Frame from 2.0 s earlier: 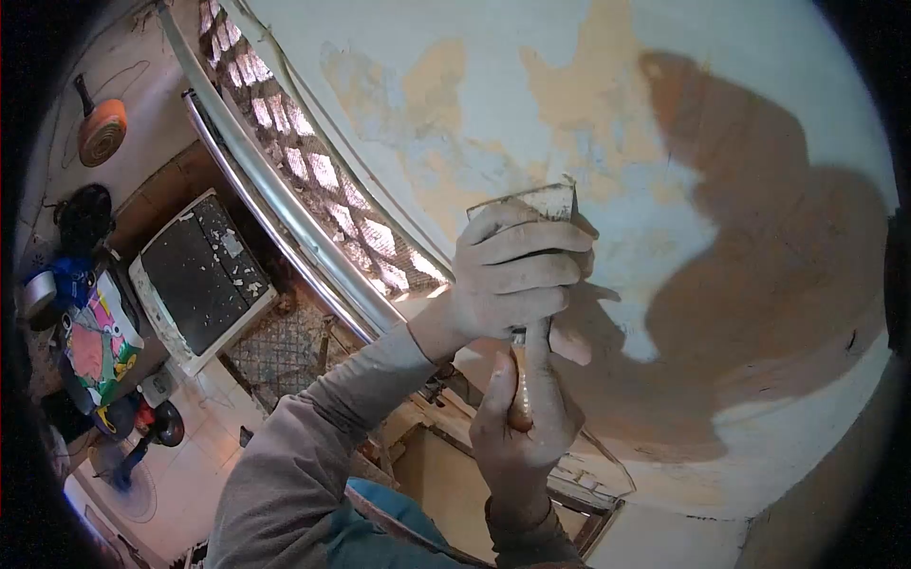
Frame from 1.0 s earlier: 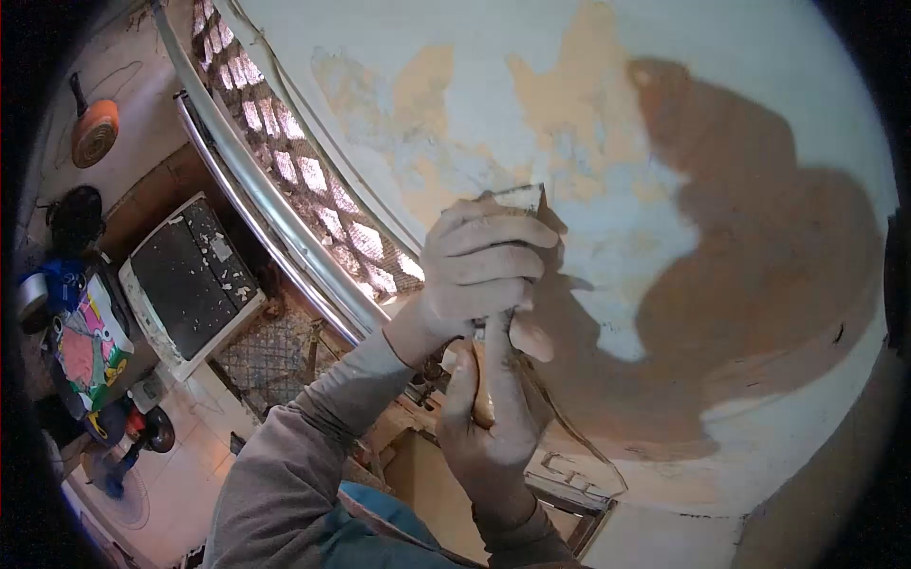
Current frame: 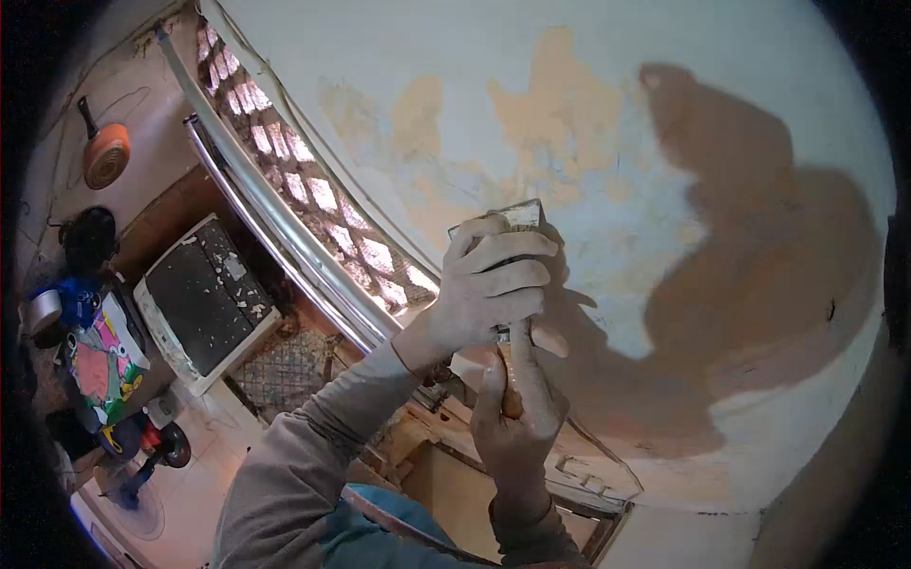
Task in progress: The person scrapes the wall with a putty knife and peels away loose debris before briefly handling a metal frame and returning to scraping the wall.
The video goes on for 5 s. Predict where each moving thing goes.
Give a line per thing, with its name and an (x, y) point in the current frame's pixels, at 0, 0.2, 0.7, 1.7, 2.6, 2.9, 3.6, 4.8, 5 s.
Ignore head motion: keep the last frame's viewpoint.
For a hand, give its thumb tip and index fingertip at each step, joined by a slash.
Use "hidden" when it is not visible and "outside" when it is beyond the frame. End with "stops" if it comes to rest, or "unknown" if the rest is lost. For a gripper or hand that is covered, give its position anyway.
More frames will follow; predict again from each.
putty knife with wooden handle: (503, 313) (510, 275) (508, 315) (466, 233) (471, 241) (491, 308) (463, 295) (461, 242) (476, 298)
left hand: (547, 315)/(526, 300) (559, 281)/(537, 263) (552, 320)/(526, 303) (533, 254)/(495, 224) (539, 234)/(495, 228) (536, 312)/(510, 289) (517, 283)/(487, 275) (518, 236)/(501, 225) (517, 295)/(508, 281)
right hand: (489, 359)/(514, 317) (496, 325)/(520, 281) (494, 358)/(518, 319) (454, 291)/(481, 233) (455, 297)/(484, 242) (476, 351)/(506, 304) (450, 338)/(480, 286) (454, 294)/(474, 242) (465, 340)/(486, 297)

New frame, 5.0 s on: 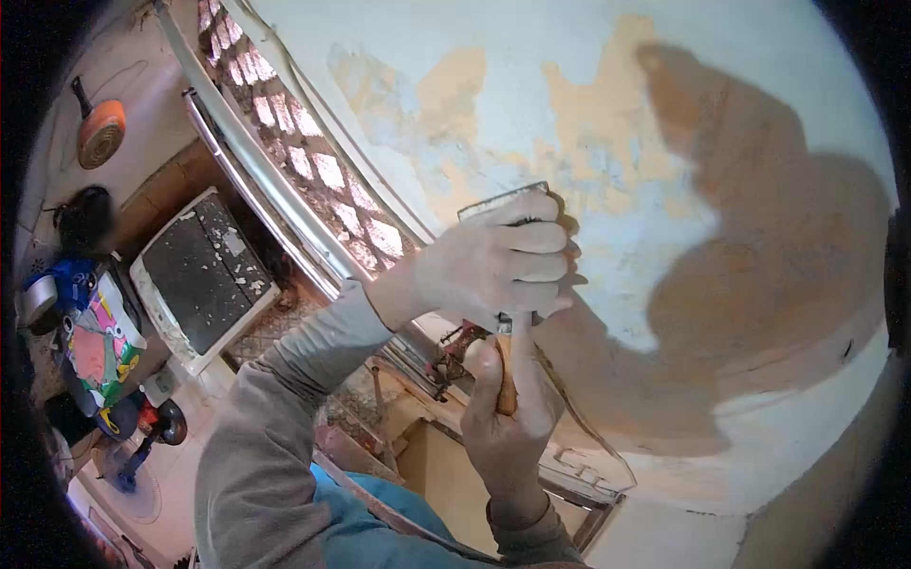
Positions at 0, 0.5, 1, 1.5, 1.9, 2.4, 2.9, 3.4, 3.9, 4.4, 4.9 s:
putty knife with wooden handle: (504, 304) (492, 286) (448, 160) (489, 271) (482, 282) (484, 261) (472, 204) (458, 205) (471, 258) (498, 273) (469, 170)
left hand: (548, 302)/(540, 287) (547, 270)/(538, 260) (519, 157)/(486, 144) (558, 250)/(529, 244) (547, 267)/(512, 258) (553, 238)/(528, 238) (543, 186)/(506, 180) (524, 192)/(489, 182) (527, 263)/(503, 233) (549, 281)/(526, 241) (551, 190)/(511, 154)
right hand: (491, 349)/(516, 304) (484, 332)/(512, 279) (435, 223)/(470, 159) (478, 308)/(513, 254) (464, 326)/(502, 267) (476, 306)/(508, 247) (472, 262)/(496, 202) (444, 253)/(473, 190) (454, 304)/(486, 248) (474, 321)/(505, 260) (457, 232)/(497, 156)

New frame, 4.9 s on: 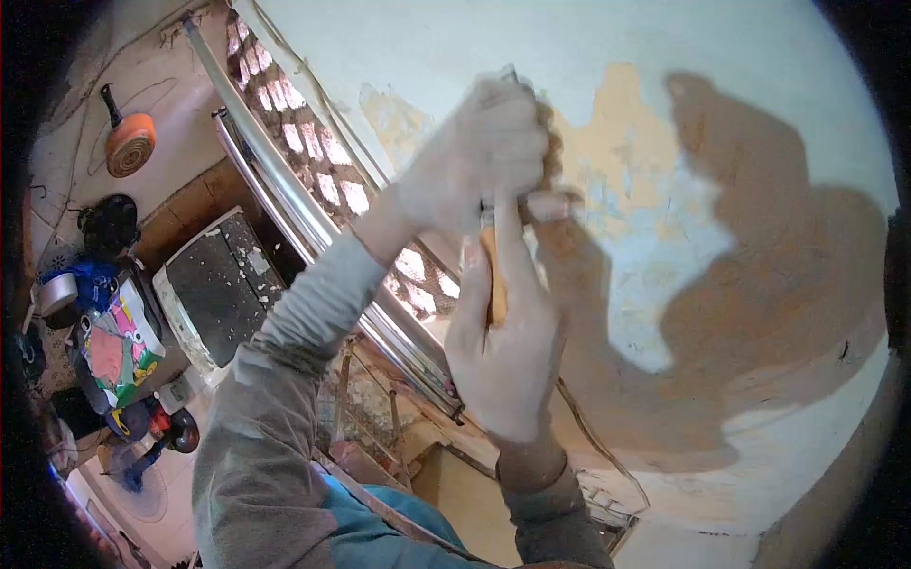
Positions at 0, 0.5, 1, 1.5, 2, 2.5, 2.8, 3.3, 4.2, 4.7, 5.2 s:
putty knife with wooden handle: (487, 203) (527, 180) (562, 235) (590, 282) (502, 232) (500, 164) (510, 249) (503, 219) (460, 314) (527, 496) (521, 487)
left hand: (557, 219)/(522, 188) (601, 188)/(566, 169) (620, 233)/(597, 208) (645, 280)/(625, 254) (566, 224)/(541, 208) (568, 155)/(541, 139) (565, 234)/(536, 217) (576, 210)/(534, 195) (479, 297)/(478, 219) (477, 223)/(411, 134) (461, 196)/(384, 120)
right hand: (476, 256)/(510, 191) (523, 240)/(547, 179) (548, 284)/(576, 227) (571, 325)/(614, 261) (483, 279)/(512, 215) (497, 213)/(520, 152) (487, 291)/(520, 223) (491, 274)/(521, 208) (462, 365)/(477, 317) (514, 526)/(531, 503) (513, 516)/(527, 496)

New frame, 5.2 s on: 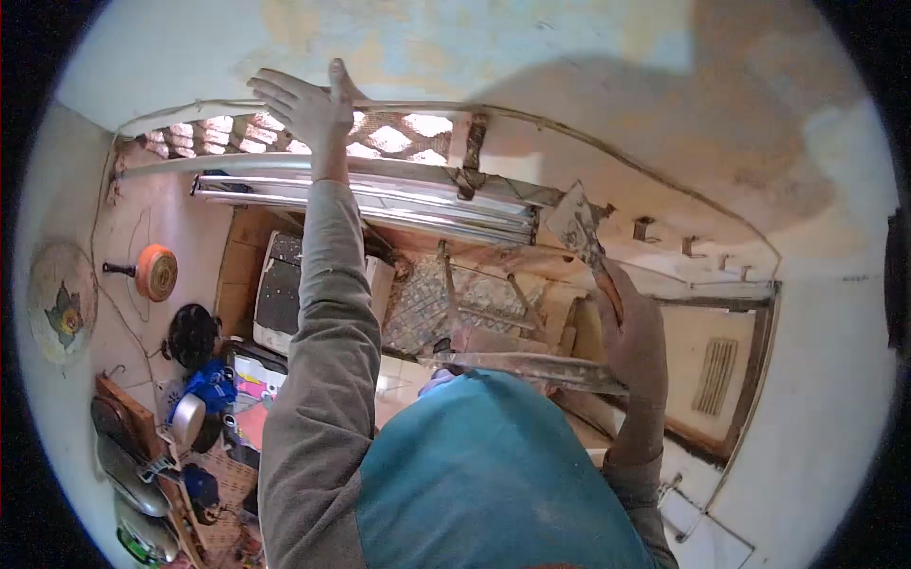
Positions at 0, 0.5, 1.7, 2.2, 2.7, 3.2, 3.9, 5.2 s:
putty knife with wooden handle: (589, 252) (587, 263) (590, 268) (596, 260) (584, 246) (402, 100) (305, 47) (291, 18)
left hand: (341, 59)/(261, 73) (366, 114)/(333, 102) (561, 347)/(543, 349) (564, 363)/(550, 352) (573, 377)/(569, 349) (345, 53)/(259, 52) (263, 65)/(239, 41) outside
right hand: (599, 290)/(606, 261) (593, 293)/(599, 285) (589, 290)/(597, 279) (605, 292)/(611, 261) (599, 293)/(601, 250) (442, 152)/(415, 78) (329, 65)/(307, 22) (298, 31)/outside

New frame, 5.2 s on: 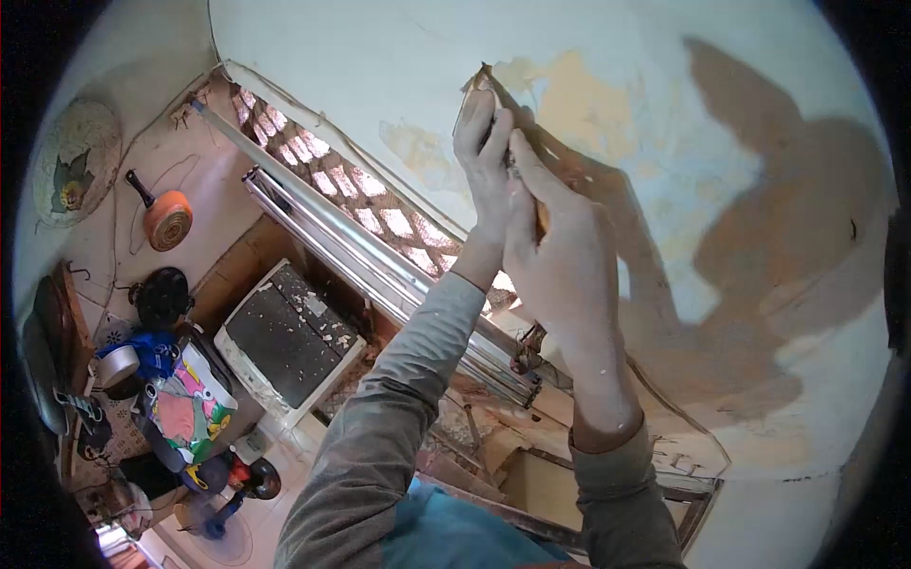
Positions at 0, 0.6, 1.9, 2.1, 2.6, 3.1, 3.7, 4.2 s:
putty knife with wooden handle: (508, 159) (510, 178) (497, 173) (493, 161) (481, 131) (470, 77) (503, 147) (507, 182)
left hand: (540, 157)/(512, 114) (548, 177)/(524, 153) (515, 181)/(488, 146) (512, 184)/(501, 129) (517, 112)/(490, 88) (506, 79)/(477, 53) (532, 141)/(516, 114) (537, 175)/(522, 154)
right hand: (518, 192)/(522, 139) (513, 236)/(519, 165) (492, 220)/(501, 152) (496, 204)/(504, 141) (473, 185)/(490, 119) (471, 120)/(480, 70) (504, 183)/(523, 124) (496, 218)/(531, 164)

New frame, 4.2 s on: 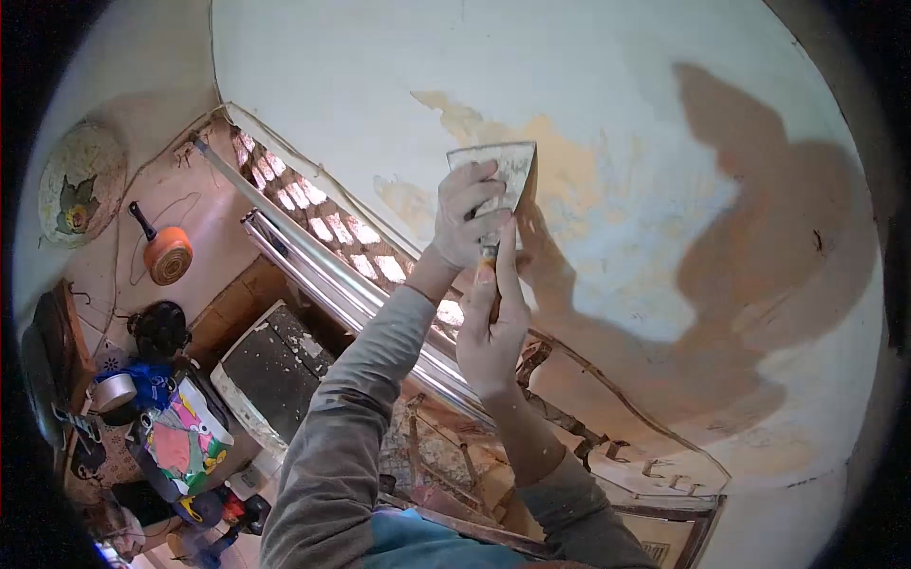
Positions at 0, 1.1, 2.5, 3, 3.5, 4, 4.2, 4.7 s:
putty knife with wooden handle: (490, 235) (495, 196) (455, 130) (473, 114) (446, 119) (438, 116) (393, 128) (490, 181)
left hand: (517, 225)/(502, 208) (523, 194)/(507, 170) (544, 155)/(456, 111) (534, 159)/(458, 109) (529, 156)/(442, 117) (475, 135)/(415, 118) (476, 136)/(411, 120) (459, 156)/(392, 142)
right hand: (480, 267)/(509, 218) (498, 226)/(514, 177) (485, 144)/(477, 117) (493, 144)/(474, 99) (471, 135)/(451, 92) (444, 134)/(446, 100) (394, 140)/(404, 111) (514, 208)/(499, 156)

